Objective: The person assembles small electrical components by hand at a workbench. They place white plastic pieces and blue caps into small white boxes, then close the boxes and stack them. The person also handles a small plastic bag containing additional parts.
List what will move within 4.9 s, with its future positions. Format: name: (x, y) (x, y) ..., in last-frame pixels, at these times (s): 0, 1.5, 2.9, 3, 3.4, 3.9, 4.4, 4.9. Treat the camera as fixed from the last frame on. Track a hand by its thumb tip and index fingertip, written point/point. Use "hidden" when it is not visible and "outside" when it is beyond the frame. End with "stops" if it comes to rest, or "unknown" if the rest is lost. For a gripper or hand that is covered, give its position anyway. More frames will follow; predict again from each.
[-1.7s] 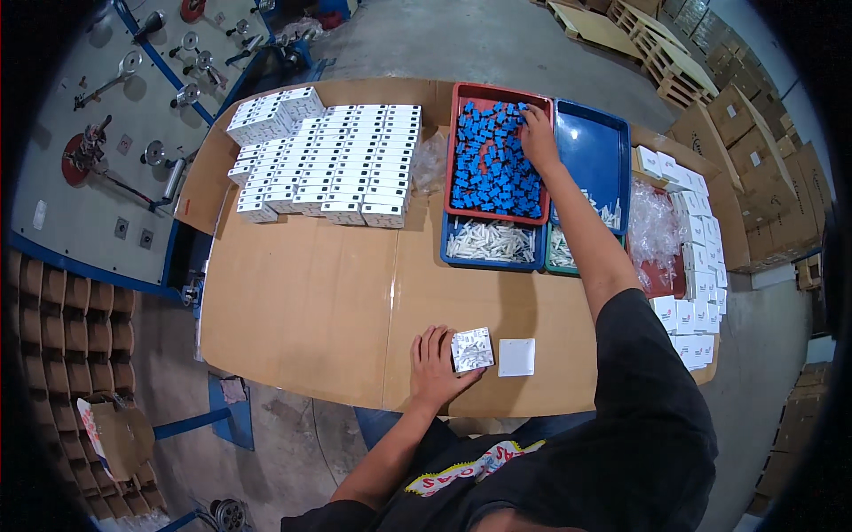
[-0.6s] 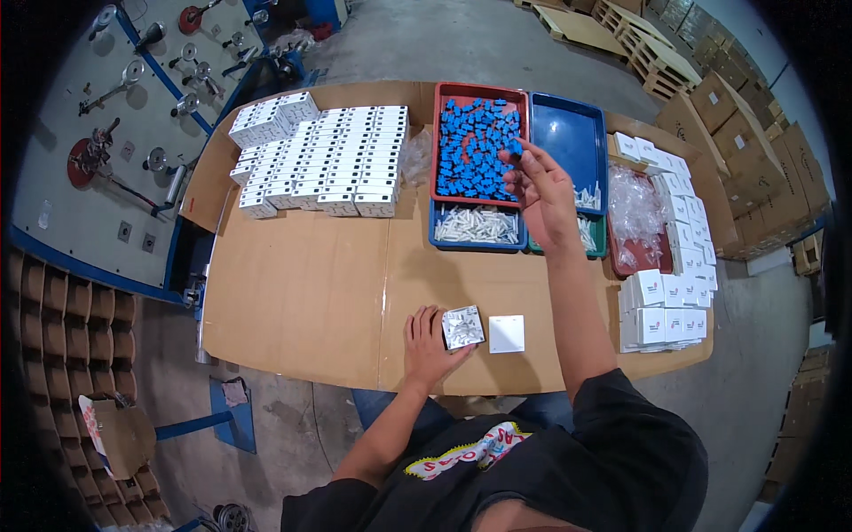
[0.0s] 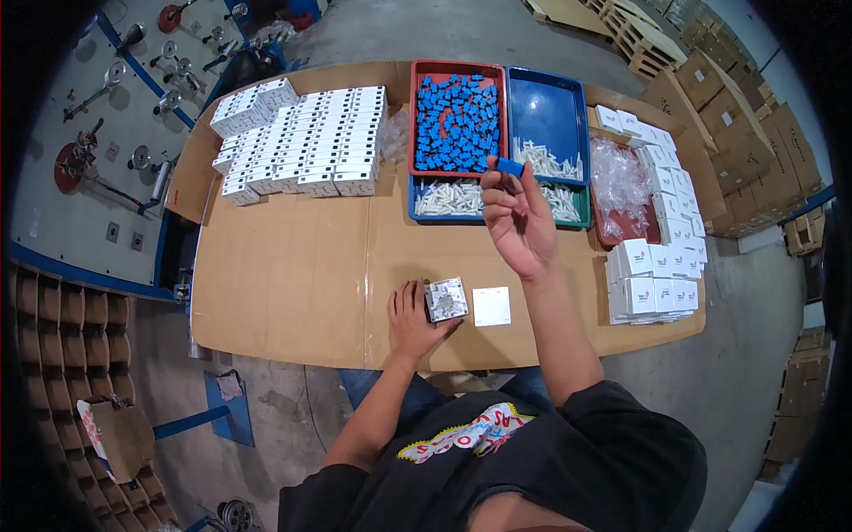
small blue cap: (509, 166) (431, 289) (426, 289) (426, 289) (417, 287) (462, 288) (476, 294) (477, 294)
white box base with components: (446, 299) (437, 302) (444, 301) (441, 301) (434, 301) (447, 310) (458, 314) (460, 313)
white square lid: (491, 306) (491, 306) (486, 310) (485, 310) (478, 322) (520, 311) (518, 308) (535, 306)
left hand: (458, 322)/(420, 281) (454, 322)/(423, 282) (454, 318)/(422, 283) (451, 317)/(419, 282) (441, 316)/(415, 280) (414, 306)/(439, 271) (426, 302)/(458, 275) (432, 295)/(462, 274)
right hand: (532, 167)/(491, 161) (437, 298)/(432, 282) (495, 311)/(506, 295) (492, 311)/(504, 293) (483, 319)/(494, 298) (533, 297)/(522, 286) (540, 317)/(518, 292) (563, 285)/(526, 269)

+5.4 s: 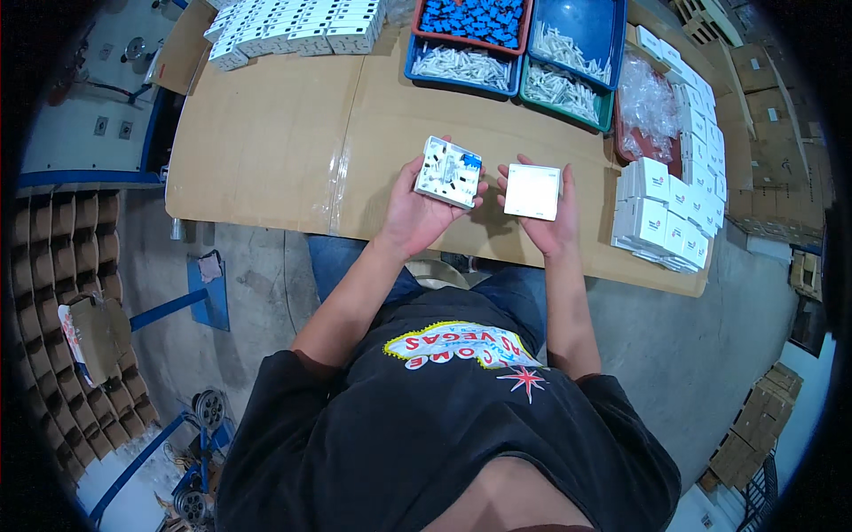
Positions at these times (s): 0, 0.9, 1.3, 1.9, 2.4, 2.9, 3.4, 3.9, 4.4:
small blue cap: (471, 162) hidden hidden hidden hidden (488, 217) (487, 211) hidden hidden
white box base with components: (449, 173) (466, 188) (463, 187) (463, 191) (455, 203) (464, 200) (462, 197) (452, 198) (451, 201)
white square lid: (532, 192) (476, 192) (475, 190) (474, 194) (467, 197) (479, 167) (469, 161) (446, 173) (447, 180)
left hand: (421, 155)/(454, 140) (454, 169)/(484, 172) (451, 167)/(482, 172) (452, 176)/(481, 181) (426, 159)/(476, 176) (417, 160)/(485, 175) (417, 161)/(482, 176) (411, 162)/(471, 168) (417, 166)/(469, 174)
right hand: (567, 167)/(519, 156) (459, 221)/(469, 170) (457, 223)/(464, 170) (461, 225)/(461, 175) (461, 235)/(454, 170) (489, 168)/(467, 149) (481, 148)/(452, 144) (452, 185)/(443, 160) (454, 192)/(442, 168)

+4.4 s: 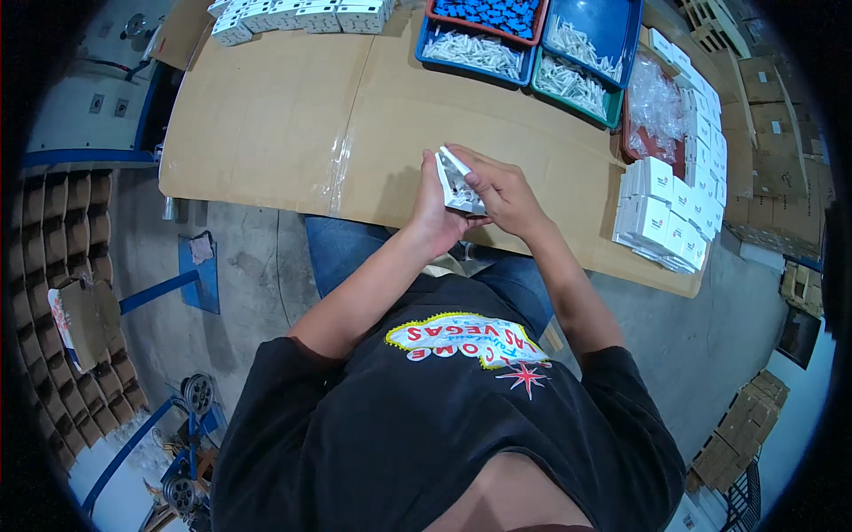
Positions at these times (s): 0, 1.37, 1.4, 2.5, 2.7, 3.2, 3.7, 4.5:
white box base with components: (458, 186) (449, 191) (449, 190) (470, 192) (466, 192) (453, 195) (470, 183) (469, 170)
white square lid: (458, 165) (460, 187) (459, 186) (461, 169) (461, 166) (458, 193) (470, 179) (468, 167)
left hand: (425, 149)/(477, 160) (429, 153)/(473, 167) (429, 153)/(473, 168) (438, 154)/(485, 168) (438, 154)/(484, 168) (430, 160)/(475, 172) (454, 156)/(472, 160) (453, 160)/(464, 155)
right hand: (464, 178)/(452, 152) (453, 207)/(449, 162) (453, 207)/(449, 162) (470, 164)/(457, 160) (469, 170)/(454, 162) (454, 197)/(445, 174) (468, 184)/(484, 137) (502, 154)/(485, 145)

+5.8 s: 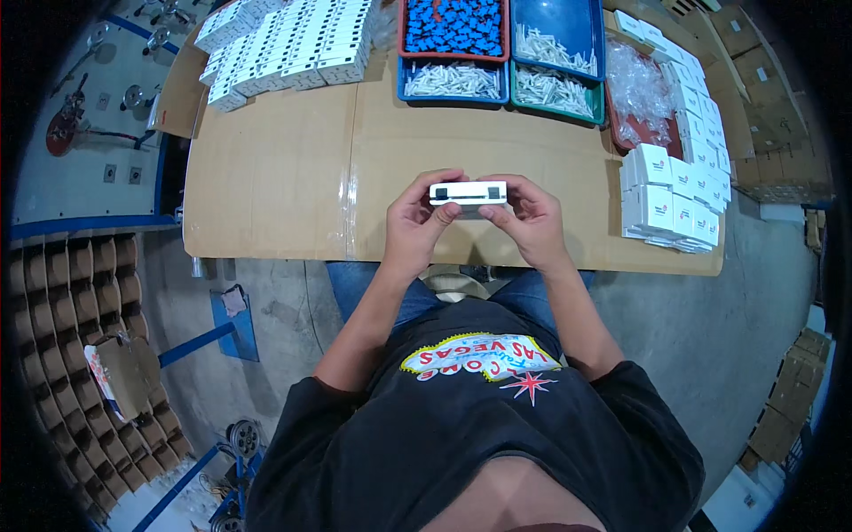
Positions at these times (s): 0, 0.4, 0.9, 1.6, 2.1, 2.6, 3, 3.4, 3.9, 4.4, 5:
white box base with components: (469, 199) (468, 204) (475, 206) (455, 213) (444, 183) (359, 61) (291, 1) (276, 3) (267, 7) (257, 8) (257, 8)
white square lid: (469, 189) (467, 193) (474, 190) (455, 210) (438, 172) (354, 51) outside outside (261, 1) stops
left hand: (460, 203)/(452, 171) (463, 212)/(456, 185) (463, 210)/(457, 187) (460, 221)/(445, 220) (382, 202)/(373, 216) (341, 177)/(320, 161) (351, 176)/(323, 164) (355, 177)/(326, 166) (354, 177)/(326, 167) (352, 180)/(323, 168) (346, 174)/(319, 161)
right hand: (482, 212)/(484, 178) (483, 214)/(482, 189) (493, 201)/(490, 180) (462, 223)/(468, 192) (459, 188)/(460, 175) (377, 69)/(384, 51) (298, 3)/outside (282, 2)/outside (273, 6)/outside (292, 26)/(300, 24) (462, 218)/(464, 218)

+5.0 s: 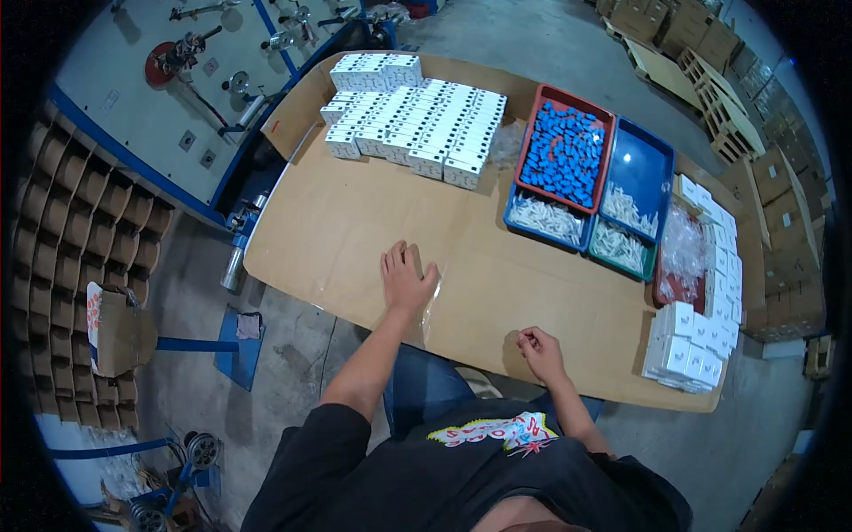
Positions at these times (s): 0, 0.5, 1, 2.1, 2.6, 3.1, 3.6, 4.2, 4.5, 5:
white box with logo cover: hidden hidden hidden (741, 374) (741, 374) (741, 374) (743, 381) (752, 395) (753, 422) (715, 421)
left hand: (432, 267)/(411, 245) (460, 297)/(440, 273) (466, 310)/(451, 287) (464, 315)/(459, 300) (463, 314)/(459, 299) (457, 315)/(455, 303) (491, 334)/(489, 314) (491, 334)/(487, 314) (490, 332)/(488, 313) (568, 381)/(581, 345)
right hand: (519, 337)/(519, 337) (529, 344)/(528, 340) (531, 339)/(529, 334) (540, 331)/(533, 333) (619, 340)/(622, 326) (728, 355)/(729, 352) (720, 339)/(716, 350) (746, 359)/(742, 351) (746, 366)/(742, 355) (731, 385)/(718, 364)

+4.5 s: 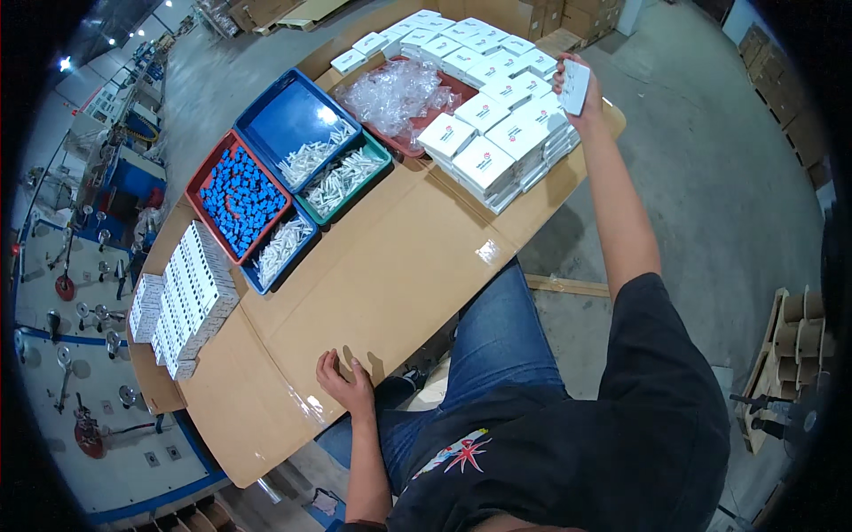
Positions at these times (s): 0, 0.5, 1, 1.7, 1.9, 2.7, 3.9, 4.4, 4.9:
white box with logo cover: (574, 86) (494, 206) (400, 267) (373, 322) (373, 327) (358, 331) (351, 322) stops
left hand: (352, 360)/(333, 352) (398, 341)/(356, 313) (370, 296)/(373, 269) (352, 303)/(383, 288) (353, 311)/(383, 295) (356, 310)/(377, 297) (342, 322)/(332, 295) (329, 364)/(325, 299) (335, 354)/(334, 306)
right hand: (576, 57)/(559, 57) (522, 106)/(471, 125) (416, 205)/(395, 220) (390, 335)/(368, 301) (385, 344)/(367, 300) (380, 346)/(362, 299) (358, 356)/(346, 304) (348, 355)/(344, 300) (355, 347)/(344, 310)

